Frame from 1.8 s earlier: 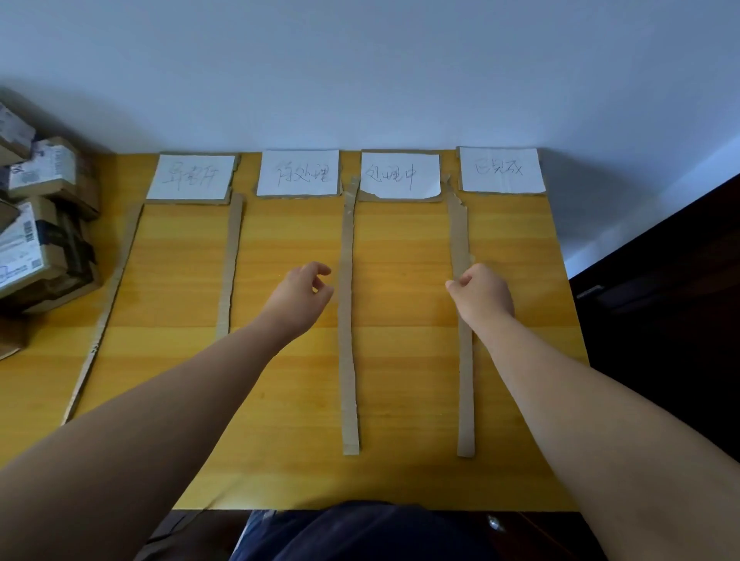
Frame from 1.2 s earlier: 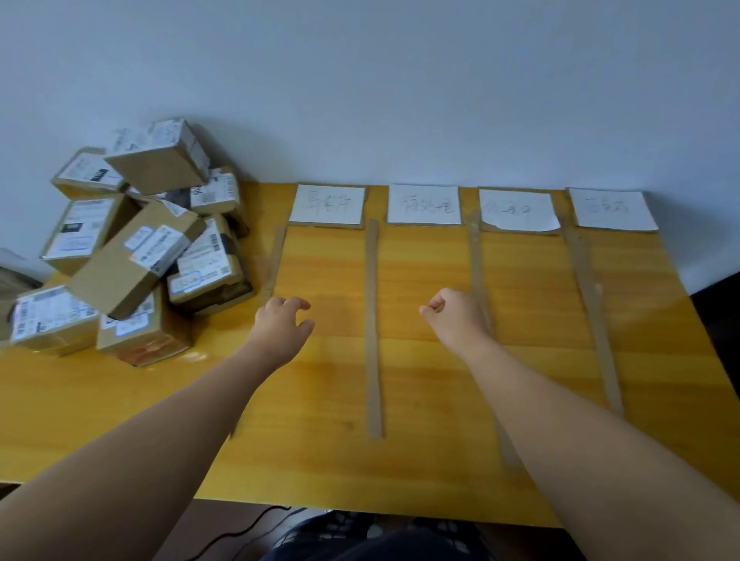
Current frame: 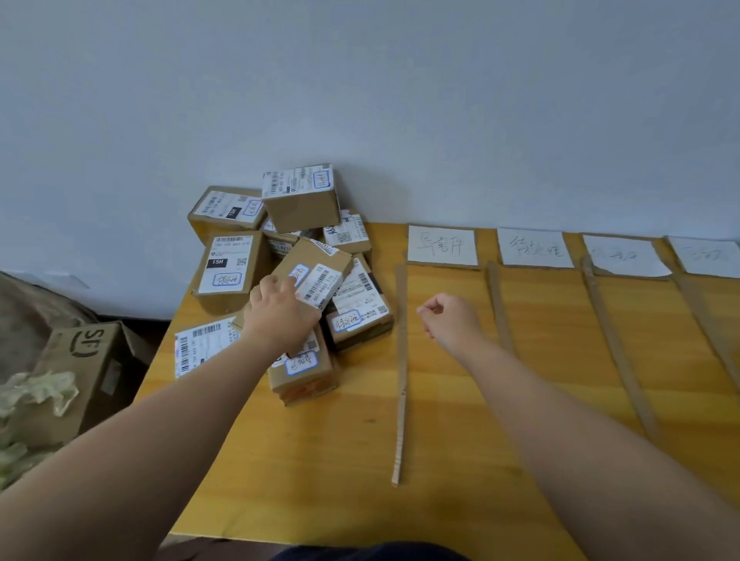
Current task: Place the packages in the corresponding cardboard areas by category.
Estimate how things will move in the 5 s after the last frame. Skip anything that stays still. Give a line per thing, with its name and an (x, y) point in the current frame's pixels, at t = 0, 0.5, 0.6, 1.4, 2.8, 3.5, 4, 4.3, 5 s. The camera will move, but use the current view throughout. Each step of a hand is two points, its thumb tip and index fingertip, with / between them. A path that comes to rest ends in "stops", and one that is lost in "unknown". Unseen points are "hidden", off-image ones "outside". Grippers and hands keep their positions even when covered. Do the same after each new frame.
flat brown cardboard mailer box: (303, 283) (308, 289) (312, 287) (415, 247) (598, 308) (658, 324) (703, 333) (703, 346) (685, 347)
left hand: (313, 308)/(290, 275) (322, 322)/(288, 281) (323, 321)/(289, 272) (374, 273)/(350, 189) (644, 297)/(622, 315) (687, 296)/(673, 313) (734, 312)/(695, 303) (732, 340)/(707, 301) (730, 351)/(702, 300)
right hand: (422, 306)/(419, 314) (401, 305)/(398, 312) (401, 306)/(397, 312) (478, 222)/(473, 229) outside outside outside outside outside

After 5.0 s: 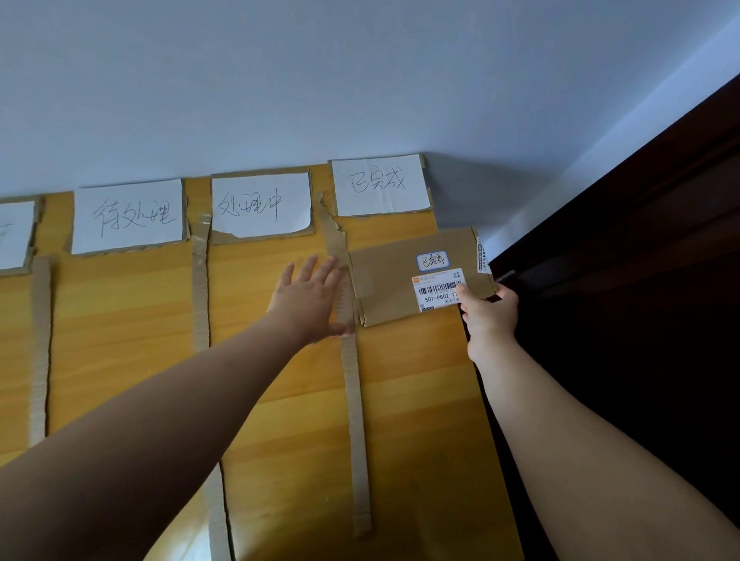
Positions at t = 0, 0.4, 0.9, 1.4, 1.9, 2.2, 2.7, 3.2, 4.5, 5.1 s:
flat brown cardboard mailer box: (421, 276) (417, 264) (414, 259) (415, 254) (429, 250) stops
left hand: (352, 326)/(340, 258) (343, 323)/(331, 258) (338, 299)/(331, 255) (276, 316)/(265, 261) outside outside outside outside outside outside
right hand: (459, 283)/(482, 284) (456, 277)/(482, 282) (452, 272)/(487, 276) (418, 287)/(457, 282) (133, 381)/(183, 356) outside outside outside outside outside

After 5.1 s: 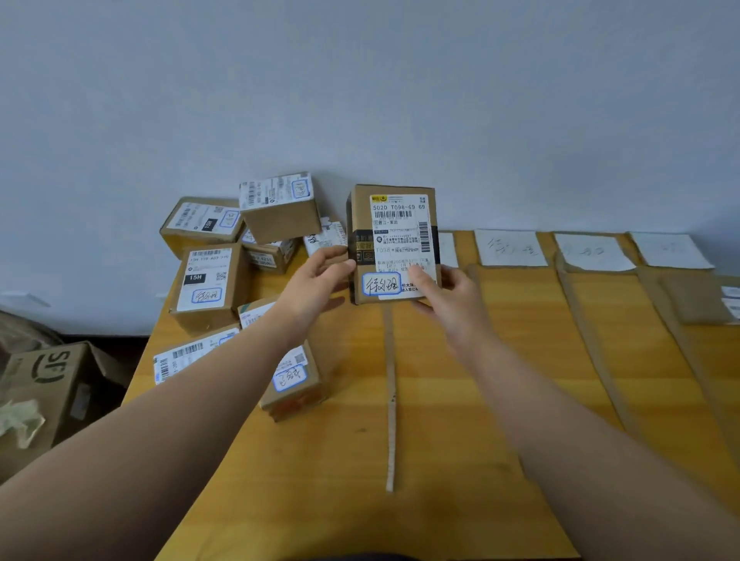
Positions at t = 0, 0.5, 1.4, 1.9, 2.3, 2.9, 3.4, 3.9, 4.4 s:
box with black tape: (394, 244) (459, 255) (512, 302) (564, 312) (557, 305) (550, 290) (544, 293) stops
left hand: (351, 261)/(352, 249) (420, 263)/(414, 261) (485, 298)/(471, 305) (518, 310)/(512, 315) (514, 298)/(507, 300) (512, 284)/(500, 285) (514, 284)/(504, 284) (462, 290)/(458, 288) (304, 305)/(304, 297)
right hand: (411, 270)/(417, 267) (478, 284)/(486, 275) (526, 304)/(524, 305) (578, 311)/(576, 314) (567, 298)/(569, 310) (559, 284)/(571, 292) (586, 281)/(596, 280) (554, 286)/(552, 276) (399, 309)/(398, 292)

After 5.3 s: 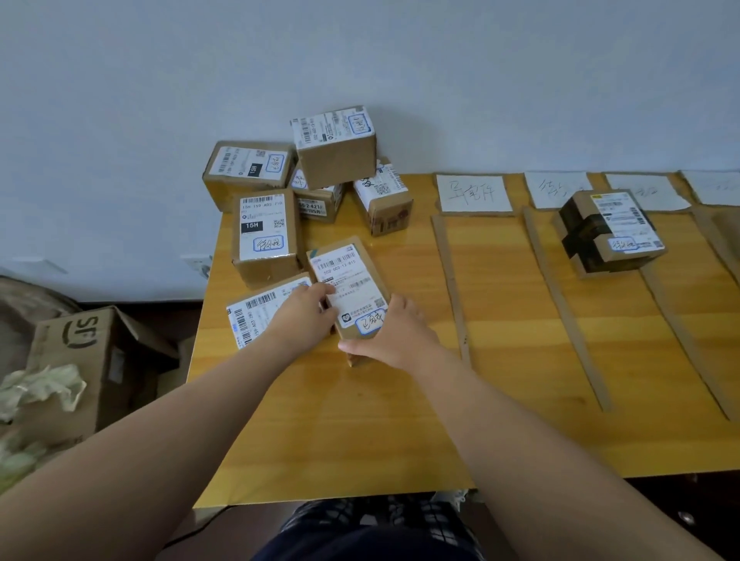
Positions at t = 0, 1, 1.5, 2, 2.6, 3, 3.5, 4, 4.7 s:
long box with red-patterned tape: (350, 294) (460, 38) (456, 49) (579, 105) outside outside outside outside outside
left hand: (334, 303)/(332, 283) (429, 124)/(401, 76) (411, 131)/(392, 78) (512, 162)/(492, 132) (704, 247)/(702, 241) outside outside outside outside
right hand: (340, 347)/(390, 300) (425, 180)/(518, 90) (523, 119)/(528, 96) (591, 155)/(578, 159) outside outside outside outside outside

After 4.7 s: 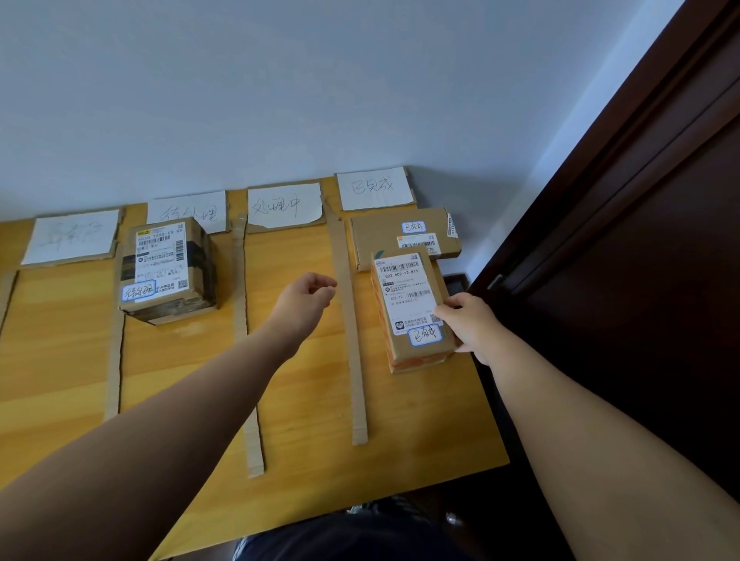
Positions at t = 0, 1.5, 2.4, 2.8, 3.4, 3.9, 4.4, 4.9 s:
long box with red-patterned tape: (414, 308) (423, 293) stops
left hand: (328, 286)/(335, 281) outside outside outside outside outside outside outside
right hand: (436, 308)/(435, 305) (112, 316)/(127, 296) outside outside outside outside outside outside

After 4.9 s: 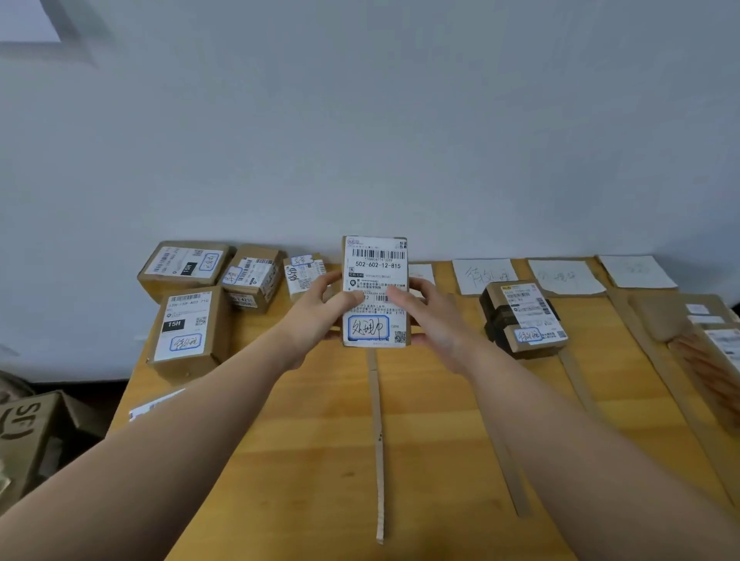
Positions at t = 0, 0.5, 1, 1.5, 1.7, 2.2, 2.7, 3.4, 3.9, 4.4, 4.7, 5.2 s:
small box with full-face white label: (376, 291) (467, 313) (599, 350) (611, 342) (611, 350) (599, 332) (590, 319) (613, 313) stops
left hand: (363, 292)/(347, 272) (474, 326)/(450, 312) (577, 369)/(558, 357) (581, 334)/(567, 325) (582, 330)/(568, 322) (585, 312)/(572, 302) (584, 308)/(571, 301) (595, 310)/(579, 297) (497, 341)/(483, 321) (357, 396)/(348, 370) (329, 386)/(320, 362) (280, 351)/(277, 335)
right hand: (385, 289)/(393, 283) (490, 320)/(493, 305) (650, 356)/(637, 344) (651, 338)/(642, 335) (647, 340)/(642, 342) (632, 318)/(628, 325) (622, 301)/(627, 310) (662, 294)/(674, 313) (601, 332)/(598, 336) (467, 374)/(464, 368) (439, 349)/(435, 342) (374, 330)/(378, 319)

